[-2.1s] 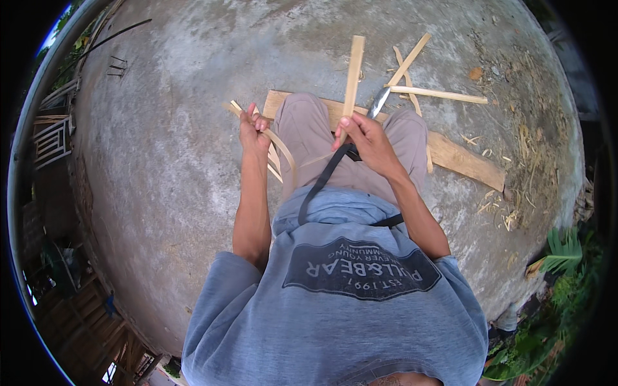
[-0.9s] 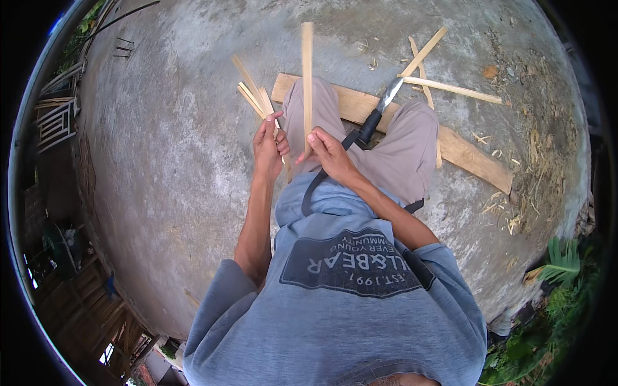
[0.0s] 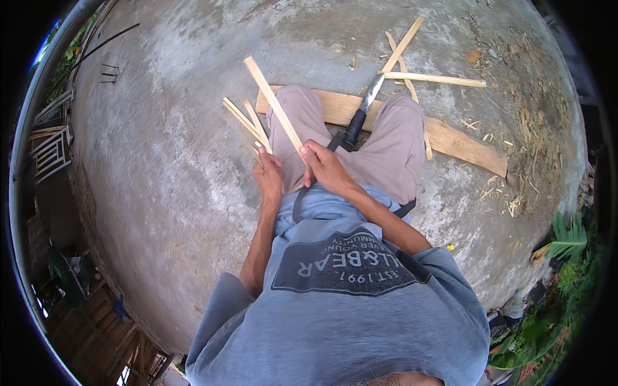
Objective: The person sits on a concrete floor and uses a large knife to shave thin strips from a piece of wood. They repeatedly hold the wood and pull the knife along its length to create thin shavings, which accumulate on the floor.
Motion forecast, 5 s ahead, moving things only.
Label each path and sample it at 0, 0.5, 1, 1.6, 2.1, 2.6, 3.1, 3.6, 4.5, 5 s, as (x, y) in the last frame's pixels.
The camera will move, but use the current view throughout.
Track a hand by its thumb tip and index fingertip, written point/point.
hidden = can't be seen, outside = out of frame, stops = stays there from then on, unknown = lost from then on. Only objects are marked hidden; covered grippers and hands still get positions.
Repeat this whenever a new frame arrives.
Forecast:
large knife with black handle: (364, 108) (364, 108) (364, 108) (370, 109) (358, 130) (328, 111) (331, 114) (332, 117) (423, 61) (389, 65)
narrow bamboo strip: (288, 125) (313, 97) (298, 40) (281, 73) (287, 70) (295, 77) (283, 87) (280, 85) (315, 70) (319, 103)
thin bamboo sliver: (266, 162) (251, 83) (268, 51) (282, 56) (291, 54) (290, 58) (281, 69) (296, 68) (323, 44) (323, 44)
left hand: (262, 148)/(280, 166) (262, 110)/(270, 109) (310, 38)/(307, 32) (301, 53)/(305, 60) (305, 51)/(309, 57) (301, 56)/(311, 66) (284, 65)/(297, 71) (284, 62)/(296, 67) (338, 63)/(323, 78) (331, 88)/(327, 91)
right hand: (302, 148)/(303, 161) (314, 108)/(301, 122) (321, 64)/(317, 66) (352, 116)/(376, 104) (360, 145)/(363, 124) (325, 118)/(336, 117) (327, 120)/(337, 124) (329, 125)/(341, 127) (404, 70)/(399, 67) (363, 80)/(370, 80)

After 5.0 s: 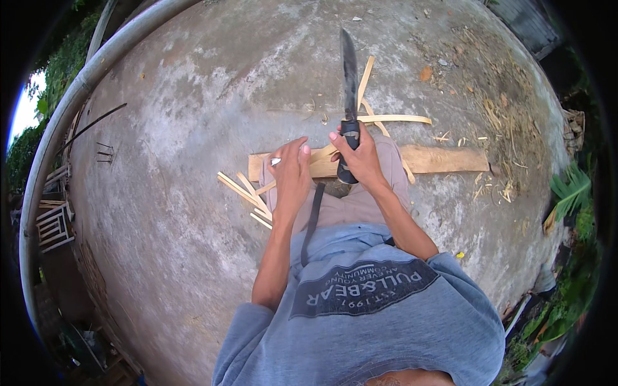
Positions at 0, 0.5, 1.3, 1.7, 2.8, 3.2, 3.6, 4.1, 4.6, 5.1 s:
large knife with black handle: (350, 114) (343, 146) (329, 157) stops
narrow bamboo strip: (301, 162) (285, 169) (286, 169) (286, 170) (289, 171) (290, 172) (290, 173) (294, 173) stops
left hand: (308, 147)/(306, 150) (305, 140)/(312, 151) (307, 142)/(312, 151) (308, 143)/(313, 154) (314, 141)/(317, 157) (311, 140)/(315, 157) (311, 140)/(314, 157) (314, 141)/(317, 158) (313, 141)/(317, 159) (314, 137)/(324, 152)
right hand: (331, 133)/(339, 131) (341, 152)/(326, 141) (343, 155)/(324, 184) unknown

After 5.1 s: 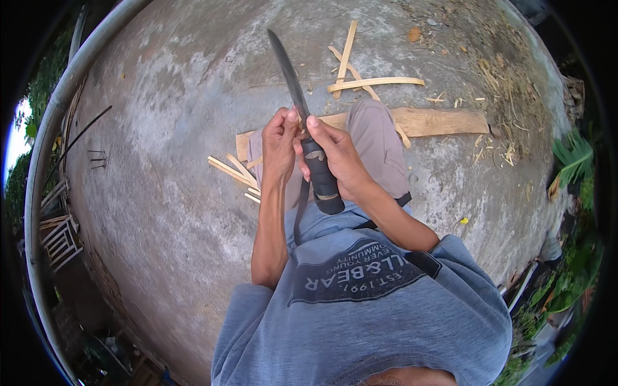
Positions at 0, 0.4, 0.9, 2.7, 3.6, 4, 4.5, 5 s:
large knife with black handle: (305, 124) (307, 117) (313, 119) (317, 127) (304, 129) (306, 130) (301, 128) (308, 137)
narrow bamboo strip: (275, 148) (276, 149) (277, 152) (237, 113) (259, 116) (258, 113) (249, 117) (247, 120)
left hand: (289, 110)/(303, 123) (295, 105)/(304, 120) (300, 107)/(301, 112) (169, 109)/(189, 119) (213, 118)/(227, 132) (211, 119)/(226, 132) (198, 132)/(213, 142) (196, 134)/(211, 146)
right hand: (307, 121)/(293, 113) (311, 121)/(299, 116) (318, 118)/(303, 132) (323, 121)/(316, 133) (303, 131)/(309, 148) (305, 126)/(312, 150) (301, 125)/(308, 140) (308, 135)/(317, 151)

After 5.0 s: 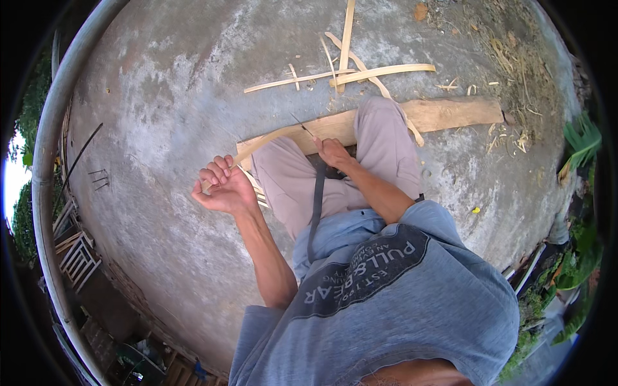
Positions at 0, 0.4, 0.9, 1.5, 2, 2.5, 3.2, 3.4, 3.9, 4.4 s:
large knife with black handle: (315, 138) (320, 123) (325, 102) (332, 130) (396, 145) (336, 193) (327, 205) (330, 204) (345, 178) (361, 158)
narrow bamboo strip: (247, 152) (243, 150) (270, 125) (300, 174) (250, 158) (258, 223) (275, 216) (283, 211) (265, 171) (193, 187)
left hand: (196, 180)/(214, 187) (187, 180)/(203, 175) (266, 131)/(270, 114) (283, 142)/(297, 143) (240, 145)/(256, 149) (289, 178)/(296, 182) (304, 186)/(308, 193) (298, 185)/(305, 189) (247, 163)/(274, 158) (113, 229)/(118, 202)
right hand: (315, 138)/(325, 151) (311, 125)/(312, 137) (312, 130)/(293, 112) (315, 159)/(321, 158) (380, 154)/(380, 159) (346, 180)/(337, 208) (344, 200)/(339, 236) (349, 198)/(326, 227) (340, 189)/(322, 162) (357, 156)/(341, 139)

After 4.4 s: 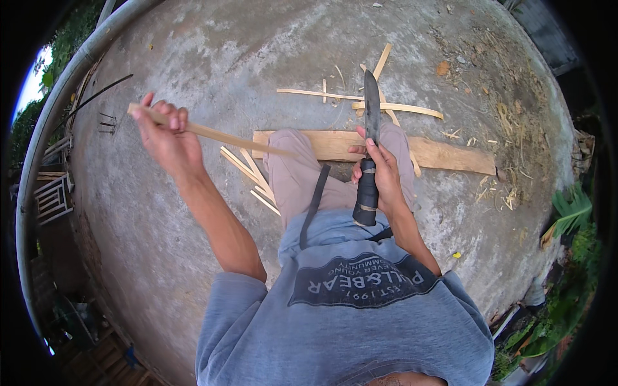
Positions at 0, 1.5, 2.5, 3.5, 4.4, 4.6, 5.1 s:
large knife with black handle: (371, 147) (391, 149) (405, 158) (420, 89) (405, 104) (408, 106) (402, 119)
narrow bamboo strip: (212, 133) (179, 216) hidden (269, 199) stops
wide bamboo strip: (376, 74) (376, 74) (379, 62) (391, 89) (369, 115) (366, 120) (361, 132)
left hand: (134, 115)/(154, 96) (132, 180)/(141, 174) (365, 97)/(359, 94) (339, 125)/(343, 122) (309, 146)/(306, 140) (309, 148)/(300, 154) (316, 156)/(309, 163)
right hand: (370, 140)/(357, 131) (384, 141)/(383, 137) (404, 152)/(398, 152) (405, 92)/(405, 82) (388, 102)/(389, 95) (391, 104)/(391, 97) (385, 115)/(386, 114)

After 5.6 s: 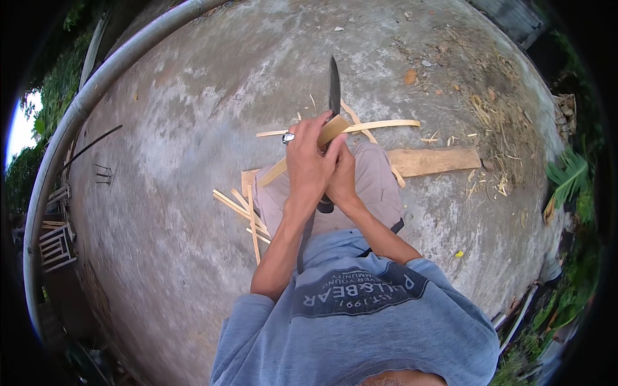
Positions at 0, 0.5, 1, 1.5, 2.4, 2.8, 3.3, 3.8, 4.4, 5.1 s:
large knife with black handle: (334, 108) (355, 145) (333, 155) (339, 156) (344, 152) (346, 151) (347, 150) (349, 150) (353, 149) (356, 151)
wide bamboo strip: (304, 152) (307, 139) (294, 150) (297, 151) (302, 152) (304, 151) (306, 151) (307, 151) (310, 151) (313, 152)
left hand: (343, 140)/(328, 115) (309, 125)/(315, 103) (306, 127)/(306, 148) (313, 127)/(313, 149) (322, 128)/(318, 149) (323, 128)/(320, 149) (325, 127)/(320, 148) (327, 126)/(323, 147) (329, 125)/(329, 145) (334, 126)/(330, 147)
right hand: (312, 149)/(320, 135) (364, 143)/(339, 145) (352, 152)/(331, 189) (358, 153)/(335, 187) (360, 153)/(337, 186) (360, 152)/(340, 186) (359, 150)/(341, 182) (361, 146)/(345, 178) (367, 146)/(350, 173) (368, 146)/(351, 172)

